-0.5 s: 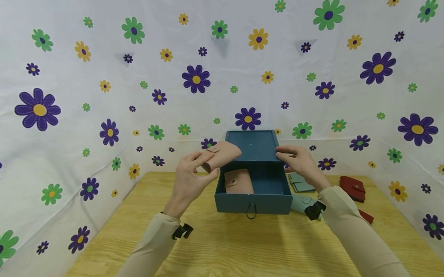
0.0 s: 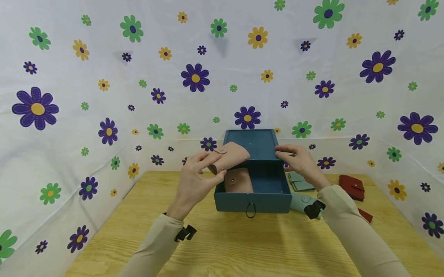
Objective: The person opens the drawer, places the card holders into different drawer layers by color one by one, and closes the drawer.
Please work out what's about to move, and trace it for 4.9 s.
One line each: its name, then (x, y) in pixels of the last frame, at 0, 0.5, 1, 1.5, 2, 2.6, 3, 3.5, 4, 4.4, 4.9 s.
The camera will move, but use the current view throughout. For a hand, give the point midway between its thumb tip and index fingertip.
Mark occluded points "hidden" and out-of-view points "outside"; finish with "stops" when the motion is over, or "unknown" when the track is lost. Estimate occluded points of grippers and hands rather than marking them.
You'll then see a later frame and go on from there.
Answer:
pink card holder: (229, 157) (244, 164) (258, 171) (258, 178) (259, 174) (265, 177) stops
left hand: (216, 162) (230, 168) (244, 174) (246, 175) (255, 172) (259, 176) (256, 175) (251, 175) (246, 180) (244, 193) (247, 201)

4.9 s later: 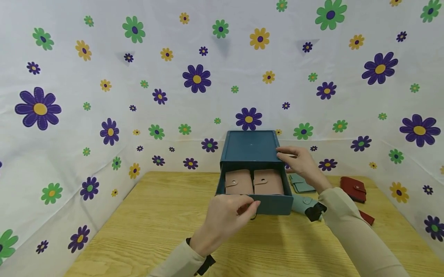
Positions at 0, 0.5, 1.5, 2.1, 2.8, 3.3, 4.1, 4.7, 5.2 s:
dark blue drawer: (254, 194) (254, 194) (253, 187) (253, 182) (253, 175) (252, 173) stops
left hand: (248, 202) (249, 211) (247, 205) (246, 196) (245, 185) (245, 180) (245, 177) (244, 176) (236, 176)

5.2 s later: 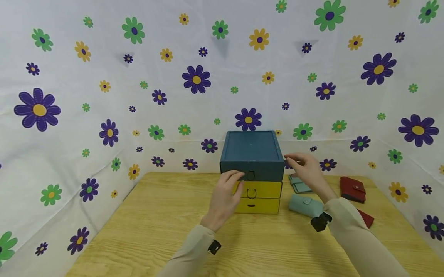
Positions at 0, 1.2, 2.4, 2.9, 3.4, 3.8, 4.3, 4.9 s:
left hand: (236, 176) (217, 158) (220, 152) stops
right hand: (275, 156) (270, 189) (249, 194) (243, 195) (244, 197) (244, 199) (244, 204) (245, 213)

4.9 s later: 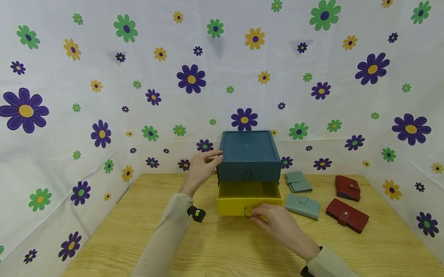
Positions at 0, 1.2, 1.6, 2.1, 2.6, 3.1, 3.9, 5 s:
right hand: (242, 214) (243, 227) (242, 228) (246, 222) (262, 205) (279, 196) (289, 200) (288, 208)

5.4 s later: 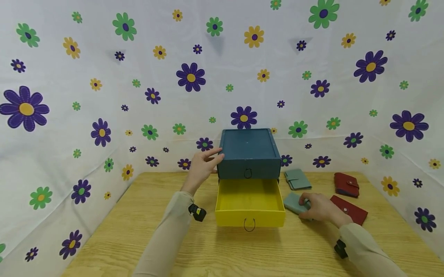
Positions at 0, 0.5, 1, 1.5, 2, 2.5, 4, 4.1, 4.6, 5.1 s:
mint green card holder: (299, 205) (299, 199) (300, 192) (300, 189) (296, 190) (284, 197) (243, 191) (242, 194) (236, 200) (238, 200)
right hand: (288, 206) (289, 201) (292, 194) (293, 194) (289, 195) (277, 202) (239, 193) (237, 194) (229, 190) (236, 188)

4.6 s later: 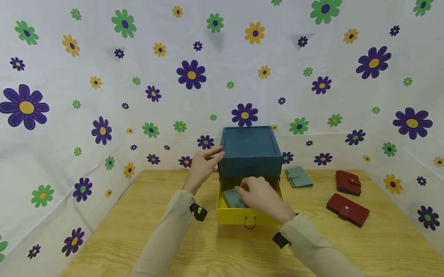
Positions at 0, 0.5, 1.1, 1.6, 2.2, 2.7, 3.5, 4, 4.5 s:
right hand: (229, 189) (236, 187) (239, 186) (244, 183) (260, 174) (271, 169) (291, 171) (290, 175) (284, 176)

